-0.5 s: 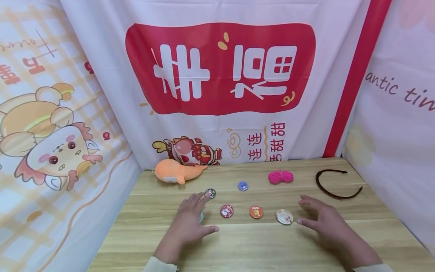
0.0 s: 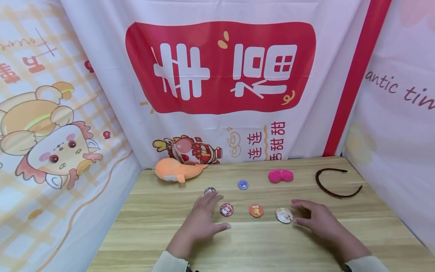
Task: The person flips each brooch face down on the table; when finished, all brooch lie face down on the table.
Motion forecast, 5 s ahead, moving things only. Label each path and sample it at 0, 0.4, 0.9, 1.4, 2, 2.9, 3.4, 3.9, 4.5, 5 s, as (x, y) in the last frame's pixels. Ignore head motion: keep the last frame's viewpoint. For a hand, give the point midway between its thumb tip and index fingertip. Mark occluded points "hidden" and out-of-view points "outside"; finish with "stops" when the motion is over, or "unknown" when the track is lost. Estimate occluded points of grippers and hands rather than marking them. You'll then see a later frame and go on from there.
left hand: (223, 209) (231, 210) (244, 210) (257, 210) (268, 212) (276, 216) (278, 217) (279, 217) (279, 211) (280, 211)

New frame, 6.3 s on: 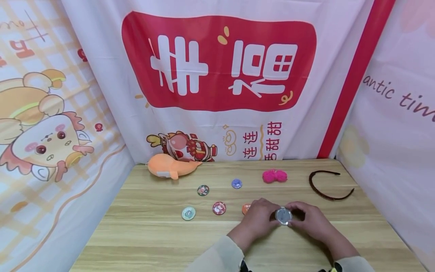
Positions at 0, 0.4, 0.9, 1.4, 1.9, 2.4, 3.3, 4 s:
left hand: (280, 217) (283, 217) (285, 218) (285, 219) (285, 219) (273, 209) (246, 208) (250, 212)

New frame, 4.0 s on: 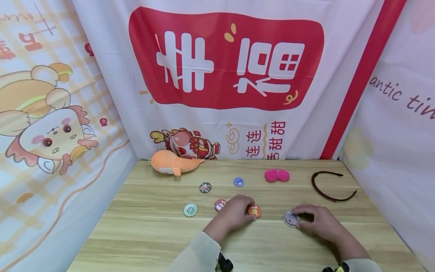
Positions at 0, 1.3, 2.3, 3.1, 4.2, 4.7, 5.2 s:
orange brooch with white back: (254, 212) (267, 217) (270, 216) (270, 214) (271, 217) stops
left hand: (252, 210) (265, 218) (266, 216) (264, 209) (266, 216) (266, 216) (262, 209)
right hand: (289, 217) (281, 215) (266, 216) (268, 213) (269, 216) stops

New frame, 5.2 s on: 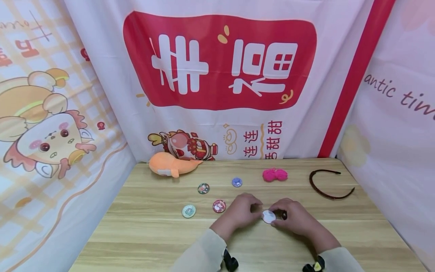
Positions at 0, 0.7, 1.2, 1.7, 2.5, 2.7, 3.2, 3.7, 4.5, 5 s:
small blue brooch with white back: (237, 182) (237, 182) (237, 182) (238, 184) (246, 201) (247, 206) (250, 216) (250, 217) stops
left hand: (259, 209) (239, 184) (236, 181) (236, 182) (245, 199) (247, 204) (250, 216) (249, 217) stops
right hand: (265, 216) (266, 216) (266, 216) (266, 216) (266, 216) (266, 216) (266, 216) (266, 216) (253, 217) (248, 220)

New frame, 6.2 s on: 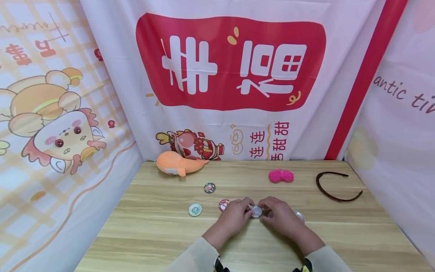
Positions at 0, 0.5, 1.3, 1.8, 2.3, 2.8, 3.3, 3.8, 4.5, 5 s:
red and white patterned brooch: (225, 206) (225, 206) (225, 206) (225, 206) (225, 206) (225, 206) (226, 207) (236, 217) stops
left hand: (251, 209) (252, 213) (252, 217) (252, 216) (234, 204) (224, 204) (225, 205) (235, 216) stops
right hand: (255, 212) (254, 213) (254, 216) (254, 217) (254, 216) (254, 216) (254, 216) (254, 216) (253, 216) (239, 219)

